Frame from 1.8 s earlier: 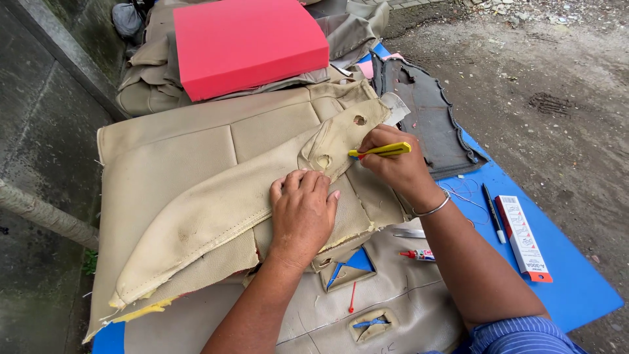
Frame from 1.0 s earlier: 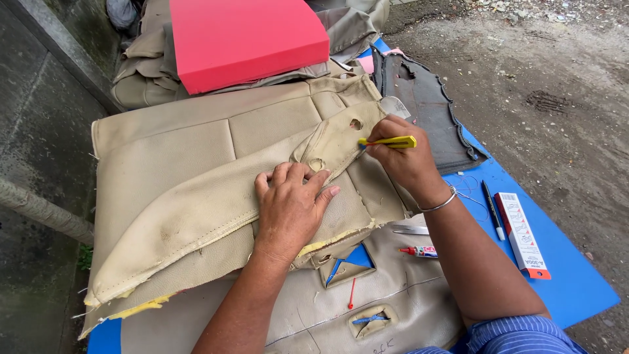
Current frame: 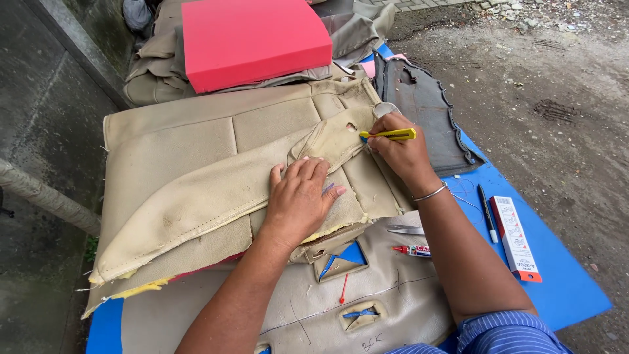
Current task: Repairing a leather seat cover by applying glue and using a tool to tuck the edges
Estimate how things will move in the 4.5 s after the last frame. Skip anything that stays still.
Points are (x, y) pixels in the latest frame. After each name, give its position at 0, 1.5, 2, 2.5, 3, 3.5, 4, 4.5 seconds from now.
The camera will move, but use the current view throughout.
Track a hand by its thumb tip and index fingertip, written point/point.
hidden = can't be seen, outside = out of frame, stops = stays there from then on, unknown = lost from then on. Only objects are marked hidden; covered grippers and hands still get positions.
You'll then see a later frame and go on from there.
yellow utility knife: (389, 136) (393, 133) (387, 137) (366, 154) (343, 171) (371, 146) (342, 165) (341, 155)
long curved beige leather strip with holes: (240, 185) (255, 177) (254, 177) (244, 177) (240, 179) (272, 159) stops
left hand: (344, 188)/(329, 166) (365, 178)/(353, 157) (363, 178)/(352, 156) (335, 187)/(326, 168) (317, 176)/(314, 171) (294, 191)/(295, 175) (302, 190)/(296, 189) (298, 189)/(293, 189)
right hand: (371, 139)/(373, 133) (372, 140)/(375, 134) (369, 147)/(369, 143) (348, 161)/(352, 155) (327, 173)/(330, 170) (360, 148)/(363, 143) (327, 169)/(330, 164) (325, 164)/(328, 158)

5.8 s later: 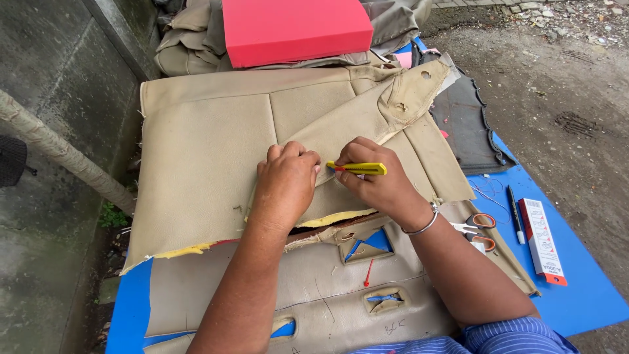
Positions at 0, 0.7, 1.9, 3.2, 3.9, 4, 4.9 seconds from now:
yellow utility knife: (358, 168) (354, 171) (367, 165) (341, 195) (394, 140) (393, 145) (372, 158)
long curved beige leather strip with holes: (332, 136) (334, 134) (342, 131) (349, 128) (351, 128) (342, 134) (337, 134)
left hand: (315, 171)/(318, 168) (291, 183)/(296, 170) (306, 202)/(305, 161) (302, 192)/(306, 175) (300, 191)/(307, 172) (286, 196)/(295, 169) (302, 183)/(309, 170)
right hand: (339, 173)/(340, 168) (336, 176)/(338, 172) (350, 172)/(351, 166) (322, 202)/(323, 197) (376, 144)/(377, 140) (370, 149)/(370, 144) (350, 162)/(350, 160)

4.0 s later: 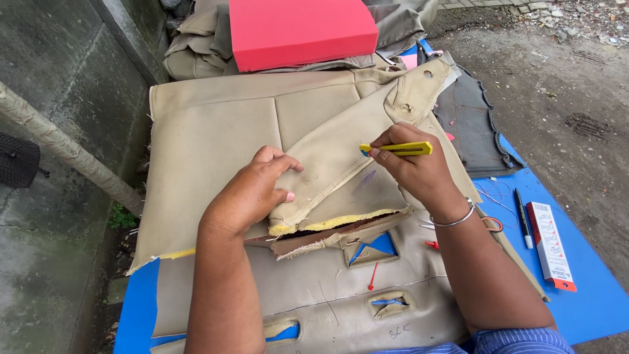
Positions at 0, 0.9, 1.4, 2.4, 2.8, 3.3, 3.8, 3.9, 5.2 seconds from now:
yellow utility knife: (397, 148) (376, 162) (403, 141) (399, 150) (371, 158) (418, 134) (452, 123) (434, 134) (439, 125)
long curved beige leather strip with holes: (346, 138) (341, 137) (338, 141) (303, 157) (294, 163) (293, 161) (283, 162) (284, 162) (273, 171)
left hand: (291, 199)/(300, 173) (307, 186)/(314, 174) (320, 189)/(325, 180) (297, 193)/(292, 195) (341, 187)/(338, 171) (341, 181)/(337, 176) (346, 181)/(354, 165) (367, 186)/(374, 158) (359, 184)/(370, 170)
right hand: (374, 153)/(374, 148) (354, 166)/(354, 163) (385, 146)/(386, 143) (374, 156)/(375, 151) (355, 167)/(356, 164) (394, 143)/(393, 141) (428, 125)/(428, 121) (410, 138)/(408, 132) (418, 134)/(419, 131)

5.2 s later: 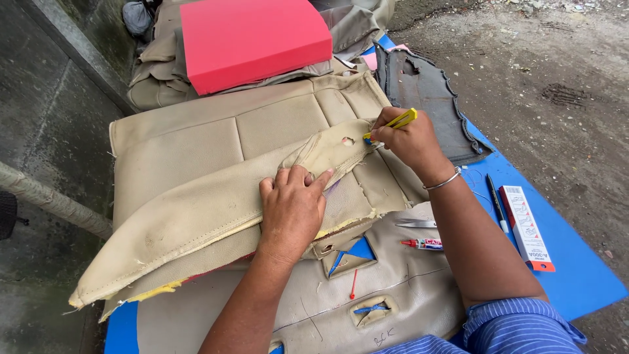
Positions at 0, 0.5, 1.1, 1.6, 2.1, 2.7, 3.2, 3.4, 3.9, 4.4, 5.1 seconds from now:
yellow utility knife: (392, 124) (390, 130) (383, 136) (361, 153) (387, 134) (376, 141) (371, 150) (366, 149) (350, 162) (346, 169) (350, 159)
long curved beige leather strip with holes: (229, 194) (226, 196) (216, 197) (212, 196) (211, 195) (212, 197) (213, 197) (232, 187) (239, 185) (238, 184) (257, 172)
left hand: (318, 195)/(329, 178) (355, 195)/(349, 171) (348, 194)/(341, 175) (346, 197)/(338, 177) (346, 197)/(338, 176) (344, 196)/(338, 176) (345, 196)/(339, 174) (331, 194)/(321, 160) (324, 192)/(321, 176) (322, 193)/(320, 175) (308, 195)/(307, 174)
right hand: (373, 135)/(374, 132) (366, 140)/(367, 138) (361, 143)/(362, 139) (346, 158)/(349, 155) (370, 130)/(374, 131) (355, 139)/(359, 139) (351, 153)/(353, 152) (356, 147)/(356, 147) (335, 165)/(335, 164) (328, 169)/(329, 168) (336, 162)/(337, 161)

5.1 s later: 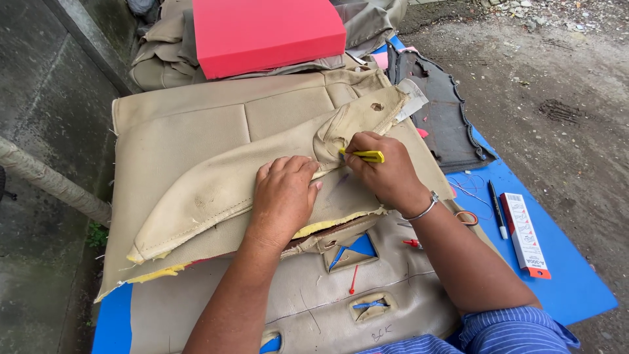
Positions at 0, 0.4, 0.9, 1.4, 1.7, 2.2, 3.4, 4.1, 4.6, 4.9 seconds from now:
yellow utility knife: (364, 154) (362, 158) (355, 160) (359, 159) (355, 158) (360, 154) (368, 146) (335, 195) (326, 206) (309, 242)
long curved beige leather strip with holes: (268, 161) (269, 160) (275, 158) (284, 149) (287, 150) (297, 151) (314, 145) stops
left hand: (318, 187)/(318, 167) (319, 188)/(318, 167) (329, 189)/(322, 165) (310, 184)/(307, 168) (309, 178)/(306, 182) (319, 183)/(317, 181) (288, 189)/(298, 179) (291, 196)/(301, 180) stops
right hand: (349, 157)/(350, 155) (347, 158)/(348, 157) (340, 161)/(343, 158) (337, 157)/(341, 155) (339, 158)/(342, 156) (346, 156)/(348, 155) (355, 145)/(357, 141) (315, 195)/(316, 195) (312, 206)/(313, 204) (285, 241)/(287, 239)

